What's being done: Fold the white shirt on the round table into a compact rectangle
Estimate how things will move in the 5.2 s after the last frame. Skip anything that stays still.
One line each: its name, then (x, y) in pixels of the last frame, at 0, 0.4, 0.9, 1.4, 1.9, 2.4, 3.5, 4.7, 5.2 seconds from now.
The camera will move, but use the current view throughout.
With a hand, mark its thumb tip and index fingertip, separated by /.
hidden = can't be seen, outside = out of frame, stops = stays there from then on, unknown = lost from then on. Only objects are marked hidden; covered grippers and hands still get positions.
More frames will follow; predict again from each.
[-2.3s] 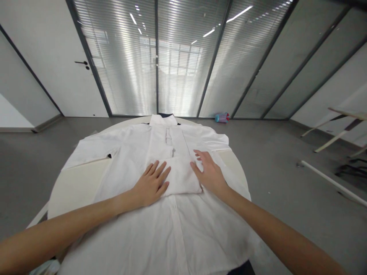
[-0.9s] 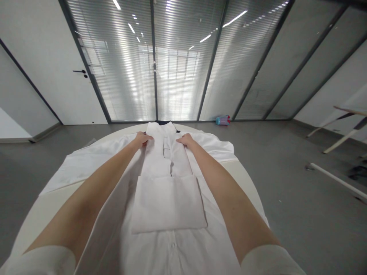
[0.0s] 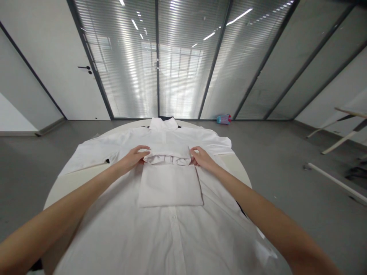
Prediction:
small folded white shirt: (170, 176) (170, 177) (170, 178) (170, 178) (170, 180) (169, 180) (171, 181) (169, 189) (167, 191)
left hand: (152, 153)/(151, 150) (158, 162)/(157, 155) (145, 186)/(145, 174) (145, 199)/(150, 184) (141, 185)/(145, 177) (157, 186)/(163, 170) (165, 150)/(166, 145) (140, 203)/(149, 206) (165, 191)/(168, 168)
right hand: (190, 153)/(189, 152) (184, 162)/(185, 155) (195, 183)/(196, 174) (195, 191)/(197, 180) (193, 186)/(192, 179) (178, 188)/(176, 172) (169, 150)/(168, 144) (199, 202)/(190, 203) (164, 190)/(166, 168)

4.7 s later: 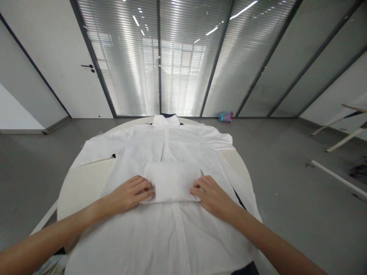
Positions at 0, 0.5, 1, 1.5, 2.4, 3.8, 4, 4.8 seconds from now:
small folded white shirt: (173, 182) (170, 183) (172, 183) (161, 167) (156, 162) (225, 151) (232, 155) (233, 155)
large white button-up shirt: (175, 213) (175, 213) (175, 213) (163, 192) (156, 164) (156, 164) (156, 164) (154, 170)
left hand: (146, 194)/(154, 197) (168, 183)/(171, 163) (163, 189)/(167, 169) (151, 172)/(155, 157) unknown
right hand: (200, 194)/(192, 195) (168, 182)/(169, 163) (183, 186)/(183, 167) unknown

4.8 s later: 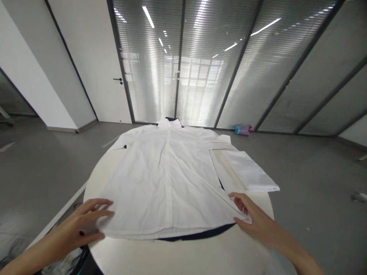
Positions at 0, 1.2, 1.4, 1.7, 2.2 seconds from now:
large white button-up shirt: (167, 176) (166, 186) (166, 187) (165, 183) (165, 181)
left hand: (102, 229)/(112, 213) (85, 229)/(90, 218) (110, 221)/(115, 211) (168, 239)/(171, 230) (168, 234)/(167, 234)
right hand: (236, 216)/(229, 198) (245, 226)/(245, 227) (239, 215)/(249, 233) (217, 237)/(211, 231) (247, 235)/(234, 226)

